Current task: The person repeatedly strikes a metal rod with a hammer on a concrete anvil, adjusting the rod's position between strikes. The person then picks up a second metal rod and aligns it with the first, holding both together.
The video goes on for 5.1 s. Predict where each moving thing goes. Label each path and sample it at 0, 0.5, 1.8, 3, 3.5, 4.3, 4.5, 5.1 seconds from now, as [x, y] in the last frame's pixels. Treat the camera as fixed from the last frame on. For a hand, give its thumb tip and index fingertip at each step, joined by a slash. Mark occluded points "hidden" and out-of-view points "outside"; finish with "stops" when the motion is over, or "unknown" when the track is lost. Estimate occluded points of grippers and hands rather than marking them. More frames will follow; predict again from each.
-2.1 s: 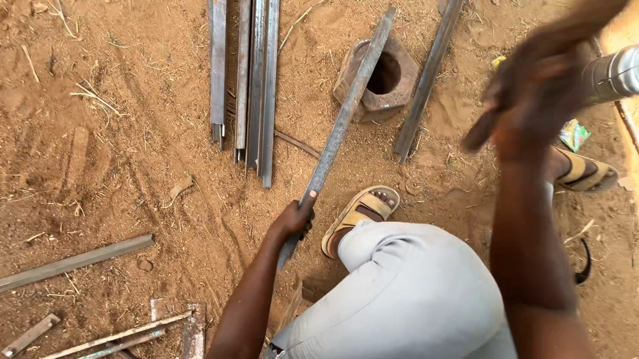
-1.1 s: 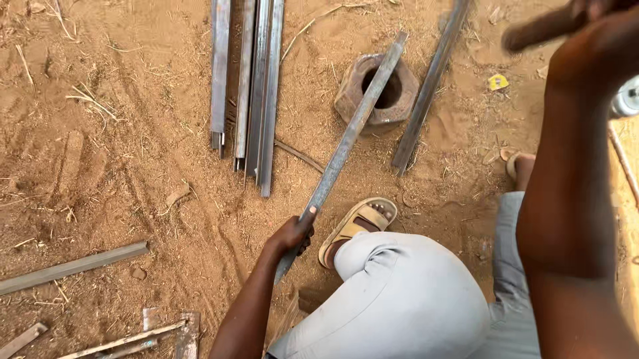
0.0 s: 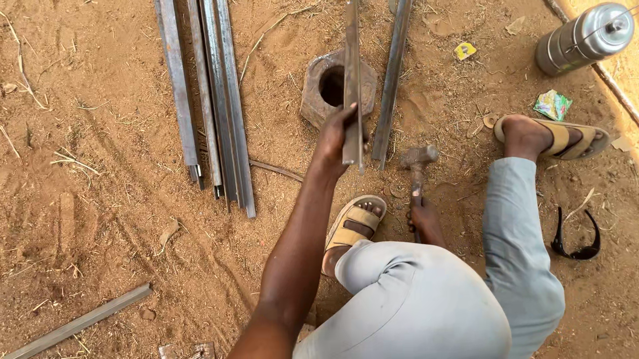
notched steel angle bar: [352, 65] [363, 53] [316, 173] [333, 114] [356, 58] [362, 60] [360, 62] [364, 65]
short sledge hammer: [417, 189] [409, 187] [380, 118] [424, 164] [410, 191] [406, 199] stops
left hand: [353, 106]/[357, 109] [365, 70]/[377, 73] [303, 236]/[306, 256] [325, 179]/[334, 189] [361, 77]/[371, 87] [364, 58]/[378, 72] [362, 59]/[376, 74] [369, 64]/[383, 71]
right hand: [413, 192]/[409, 204] [403, 193]/[403, 208] [368, 114]/[367, 112] [424, 171]/[415, 187] [406, 194]/[403, 207] [401, 201]/[399, 214] stops

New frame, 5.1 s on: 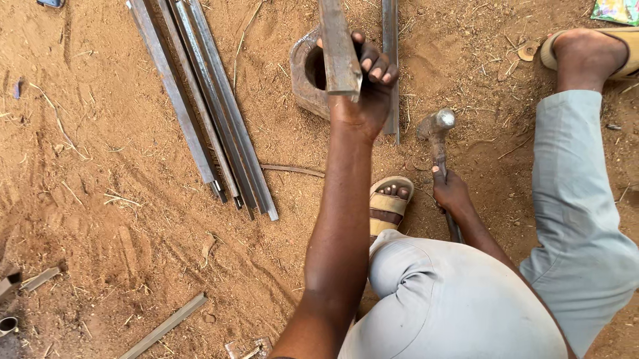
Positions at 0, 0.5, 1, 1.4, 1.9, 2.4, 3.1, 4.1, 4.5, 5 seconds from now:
notched steel angle bar: [336, 35] [350, 39] [356, 13] [349, 11] [346, 3] [327, 59] [334, 131] [341, 144] [335, 140] [332, 58]
short sledge hammer: [440, 168] [441, 161] [443, 158] [441, 157] [441, 157] [441, 154] [424, 143] outside [399, 72] [451, 141]
left hand: [342, 32]/[361, 35] [292, 25]/[359, 28] outside outside/[355, 4] outside/[356, 5] [337, 157]/[316, 132] [334, 209]/[334, 229] [336, 220]/[341, 243] [330, 209]/[340, 231] [330, 96]/[362, 113]
right hand: [436, 170]/[436, 182] [437, 166]/[436, 180] [437, 163]/[438, 176] [437, 162]/[437, 177] [436, 160]/[436, 175] [436, 161]/[432, 174] [420, 153]/[418, 164] outside [391, 72]/[387, 83] [465, 116]/[468, 132]

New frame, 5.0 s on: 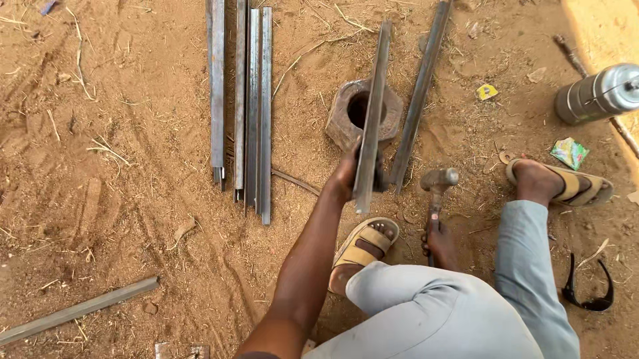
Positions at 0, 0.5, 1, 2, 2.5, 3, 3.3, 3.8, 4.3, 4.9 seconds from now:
notched steel angle bar: [374, 110] [401, 75] [403, 72] [374, 111] [376, 124] [375, 140] [357, 126] [358, 140] [412, 102] [407, 98]
short sledge hammer: [435, 209] [427, 216] [426, 217] [426, 217] [445, 250] [446, 255] [446, 251] [445, 247] stops
left hand: [361, 138]/[381, 161] [392, 72]/[415, 85] [393, 65]/[418, 83] [366, 137]/[371, 151] [382, 152]/[375, 157] [350, 81]/[338, 68] [279, 135]/[275, 103] [348, 182]/[335, 165] [415, 109]/[421, 112] [410, 105]/[415, 110]
right hand: [453, 193]/[450, 207] [513, 152]/[525, 166] [519, 150]/[525, 168] [498, 162]/[502, 180] [442, 251]/[438, 263] [443, 262]/[438, 271] [442, 258]/[437, 268] [443, 251]/[438, 263] [441, 248]/[436, 260] [440, 246]/[432, 257]

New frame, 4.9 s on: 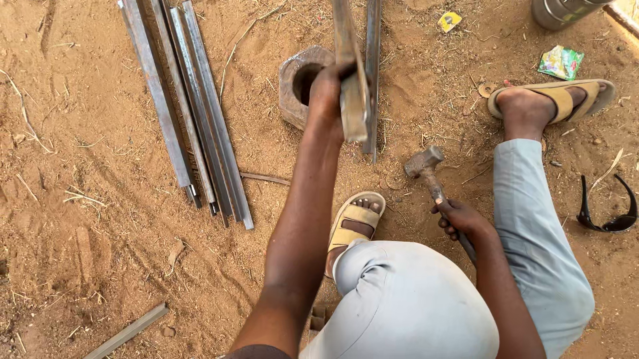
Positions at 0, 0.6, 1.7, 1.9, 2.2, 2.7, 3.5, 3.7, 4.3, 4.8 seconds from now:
notched steel angle bar: [348, 58] [320, 105] [321, 110] [318, 117] [315, 103] [354, 70] [279, 180] [276, 175] [258, 165] [250, 166]
short sledge hammer: [438, 197] [394, 163] [390, 36] [327, 132] [420, 160] [440, 193] [439, 186] stops
dark steel angle bar: [373, 55] [373, 55] [373, 55] [373, 55] [373, 55] [373, 55] [375, 86] [385, 124] [384, 113] [382, 119]
left hand: [352, 65]/[362, 69] [317, 171]/[321, 182] [321, 185]/[327, 204] [318, 186]/[325, 205] [314, 176]/[318, 192] [349, 131]/[347, 140] [227, 259]/[226, 264] [220, 241]/[215, 251] [197, 208]/[180, 215] [191, 207]/[174, 211]
right hand: [438, 201]/[434, 213] [406, 176]/[402, 182] [428, 47]/[409, 37] [356, 113]/[358, 123] [432, 157]/[425, 177] [433, 192]/[427, 206] [381, 116]/[384, 118] [391, 152]/[386, 149] [397, 171]/[406, 154] [398, 170]/[406, 148]

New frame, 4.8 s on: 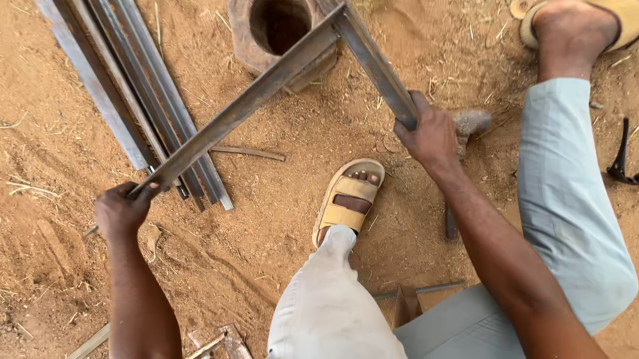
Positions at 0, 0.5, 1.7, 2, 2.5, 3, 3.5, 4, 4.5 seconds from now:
notched steel angle bar: [222, 124] [219, 127] [58, 32] [124, 103] [191, 140] [212, 123] [205, 122] [198, 124] [198, 124]
dark steel angle bar: [377, 68] [371, 73] [354, 66] [345, 62] [349, 71] [356, 73] [357, 71] [356, 75] [354, 79]
left hand: [160, 182]/[142, 187] [151, 184]/[135, 188] outside outside/[6, 115] [132, 174]/[137, 158] [159, 157]/[167, 138] [152, 147]/[153, 134] [149, 147]/[150, 143] [150, 149]/[150, 144]
right hand: [399, 121]/[410, 92] [394, 127]/[405, 98] [372, 131]/[387, 105] [366, 135]/[379, 108] [363, 135]/[378, 108] [374, 134]/[387, 107] [379, 135]/[392, 108] [375, 141]/[390, 114] [372, 143]/[386, 112]

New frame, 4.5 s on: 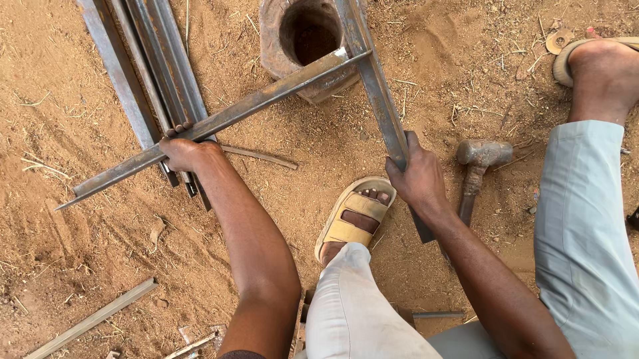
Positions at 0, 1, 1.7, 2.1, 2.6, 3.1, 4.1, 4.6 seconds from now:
notched steel angle bar: [216, 123] [211, 123] [219, 119] [225, 120] [227, 139] [229, 151] [194, 150] outside
dark steel angle bar: [379, 98] [378, 102] [376, 110] [376, 107] [380, 97] [384, 103] [403, 78] [505, 9]
left hand: [166, 143]/[166, 138] [161, 141]/[162, 136] [161, 144]/[164, 140] [156, 156]/[167, 140] [146, 178]/[159, 155] [161, 184]/[171, 167] [107, 175]/[125, 162] outside
right hand: [388, 161]/[406, 131] [385, 162]/[403, 135] [381, 165]/[398, 138] [381, 167]/[396, 141] [387, 161]/[400, 136] [386, 167]/[397, 151] [418, 159]/[429, 145] [451, 149]/[473, 142]

